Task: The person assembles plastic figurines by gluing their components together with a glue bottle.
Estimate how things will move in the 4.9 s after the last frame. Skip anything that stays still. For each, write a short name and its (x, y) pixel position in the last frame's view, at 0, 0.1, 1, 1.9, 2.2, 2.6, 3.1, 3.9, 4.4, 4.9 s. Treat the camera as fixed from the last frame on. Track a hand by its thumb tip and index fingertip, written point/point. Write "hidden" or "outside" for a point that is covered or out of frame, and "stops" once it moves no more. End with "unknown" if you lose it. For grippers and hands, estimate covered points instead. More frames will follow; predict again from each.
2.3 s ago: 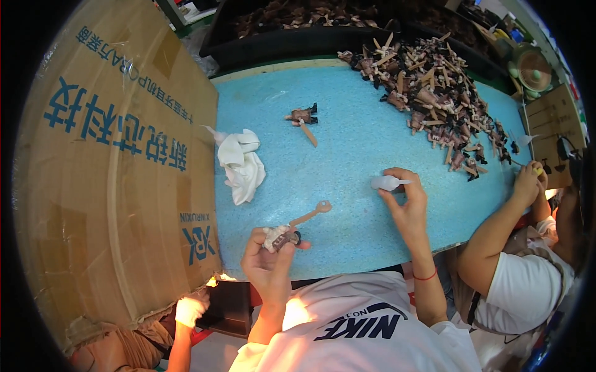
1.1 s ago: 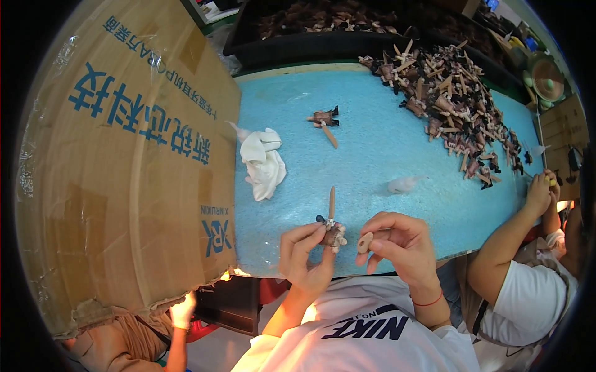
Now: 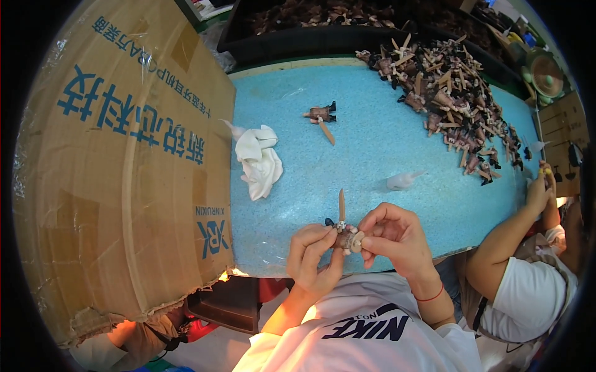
brown plastic figurine with sword: (344, 239) (343, 238) (346, 235) (366, 241) (371, 247) (377, 252) (375, 248) (379, 249) (378, 247) (364, 234)
small beige plastic collar piece: (357, 242) (357, 241) (357, 238) (375, 251) (378, 257) (381, 257) (384, 257) hidden hidden (366, 243)
left hand: (337, 241)/(333, 234) (337, 240)/(333, 233) (334, 235)/(336, 229) (347, 254)/(360, 228) (362, 260)/(370, 230) (369, 264)/(376, 235) (366, 262)/(375, 230) (375, 259)/(379, 228) (368, 256)/(379, 228) (356, 245)/(359, 213)
right hand: (363, 241)/(362, 231) (364, 241)/(364, 232) (363, 239)/(370, 235) (383, 245)/(384, 227) (386, 253)/(387, 227) (390, 260)/(391, 217) (386, 256)/(390, 211) (392, 255)/(386, 213) (389, 255)/(382, 205) (382, 247)/(383, 200)

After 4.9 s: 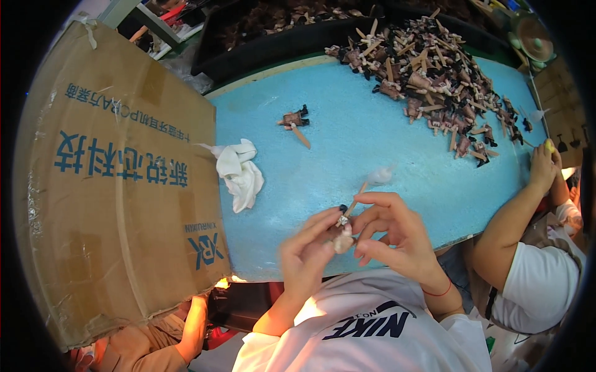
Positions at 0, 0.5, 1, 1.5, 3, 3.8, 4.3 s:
brown plastic figurine with sword: (342, 234) (344, 233) (341, 240) (346, 241) (377, 253) stops
small beige plastic collar piece: (343, 244) (331, 234) (330, 240) hidden hidden hidden hidden
left hand: (334, 246)/(336, 214) (317, 237)/(345, 223) (308, 237)/(335, 234) (321, 238)/(346, 241) (373, 264)/(376, 230) (372, 272)/(387, 238) (374, 272)/(385, 234)
right hand: (359, 247)/(355, 200) (358, 252)/(358, 225) (359, 256)/(358, 235) (362, 256)/(361, 233) (388, 260)/(378, 217) (391, 262)/(390, 217) (389, 262)/(399, 211)

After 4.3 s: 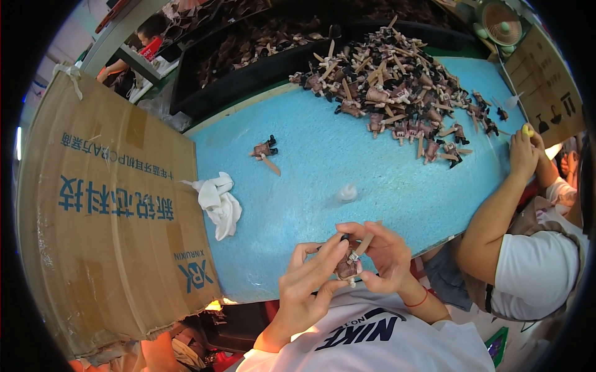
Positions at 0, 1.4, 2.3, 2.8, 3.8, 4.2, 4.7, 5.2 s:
brown plastic figurine with sword: (347, 267) (343, 263) (329, 251) (333, 250) (340, 256) (329, 254) (335, 256) (327, 253)
small beige plastic collar piece: hidden hidden (311, 251) (315, 245) (327, 265) (332, 269) (341, 269) hidden
left hand: (347, 284)/(347, 248) (346, 282)/(339, 247) (293, 259)/(325, 236) (299, 248)/(328, 230) (310, 270)/(337, 246) (332, 281)/(319, 235) (334, 278)/(317, 236) (325, 274)/(308, 233)
right hand: (360, 273)/(358, 225) (355, 272)/(358, 216) (352, 266)/(353, 209) (350, 265)/(349, 229) (350, 268)/(345, 236) (347, 273)/(344, 224) (346, 270)/(337, 234) (340, 265)/(330, 239)

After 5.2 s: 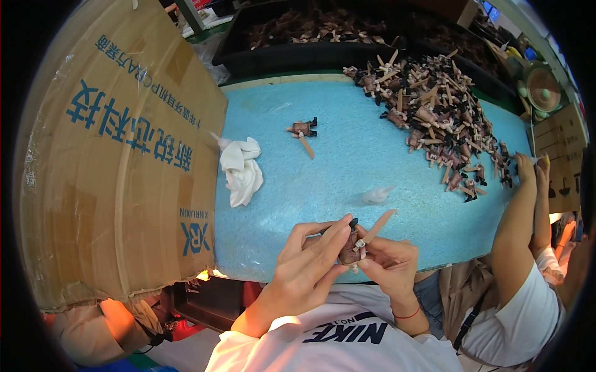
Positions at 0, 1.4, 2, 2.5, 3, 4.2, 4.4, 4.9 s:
brown plastic figurine with sword: (351, 249) (276, 125) hidden hidden hidden hidden hidden hidden
left hand: (342, 269)/(347, 224) (279, 159)/(242, 96) (297, 18)/(297, 20) (257, 145)/(263, 128) (291, 236)/(294, 228) (163, 209)/(159, 203) (166, 200)/(170, 198) (172, 203)/(168, 196)
right hand: (357, 264)/(355, 236) (368, 268)/(359, 252) (369, 272)/(363, 260) (359, 264)/(353, 253) (358, 262)/(353, 251) (323, 269)/(314, 261) (325, 273)/(315, 264) unknown

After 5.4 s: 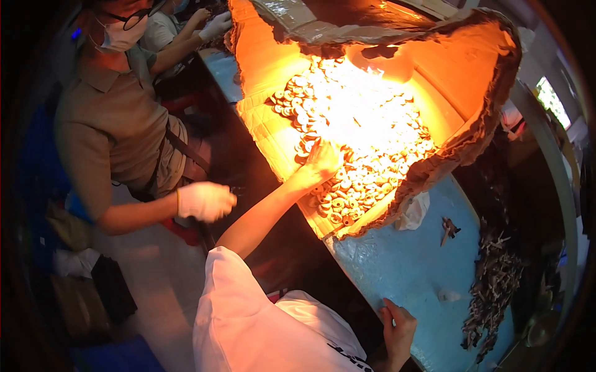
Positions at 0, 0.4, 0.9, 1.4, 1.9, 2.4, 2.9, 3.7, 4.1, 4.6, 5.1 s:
brown plastic figurine with sword: (449, 228) (449, 228) (449, 228) (449, 228) (449, 228) (449, 228) (449, 228) (446, 213) (427, 257) (425, 270) (428, 275)
translucent glue bottle: (449, 296) (449, 296) (449, 296) (449, 296) (449, 296) (449, 296) (449, 296) (449, 296) (445, 296) (476, 307) (498, 308)
left hand: (338, 157)/(334, 153) (340, 170)/(339, 167) (336, 178)/(329, 167) (315, 179)/(316, 193) (385, 268)/(385, 268) (416, 287)/(419, 283) (444, 234)/(447, 229) (439, 219)/(442, 210) (420, 261)/(426, 252) (419, 277)/(425, 269) (422, 280)/(429, 269)
right hand: (386, 312)/(386, 302) (385, 311)/(385, 303) (385, 313)/(387, 304) (382, 313)/(384, 305) (382, 321)/(386, 313) (390, 329)/(397, 319) (403, 331)/(409, 320) (433, 302)/(451, 293) (434, 298)/(444, 294) (470, 310)/(471, 303) (490, 309)/(494, 308)

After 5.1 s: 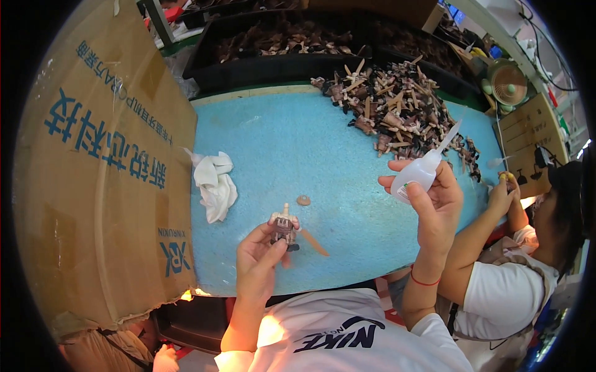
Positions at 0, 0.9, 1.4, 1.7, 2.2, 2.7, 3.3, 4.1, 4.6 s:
brown plastic figurine with sword: (284, 230) (287, 230) (287, 228) (293, 228) (303, 236) (298, 242) (301, 244) stops
translucent glue bottle: (416, 177) (429, 165) (420, 180) (425, 191) (421, 222) (391, 263) (383, 261) (378, 262) (386, 258)
left hand: (281, 245)/(281, 221) (284, 247)/(286, 222) (289, 245)/(292, 223) (296, 244)/(301, 222) (311, 247)/(312, 228) (306, 247)/(294, 228) (305, 248)/(295, 229) (306, 250)/(296, 232) (308, 251)/(297, 234)
right hand: (406, 185)/(413, 174) (423, 174)/(426, 164) (431, 182)/(421, 174) (433, 191)/(429, 181) (425, 233)/(423, 216) (376, 277)/(403, 245) (368, 273)/(396, 250) (362, 275)/(390, 250) (373, 270)/(397, 247)

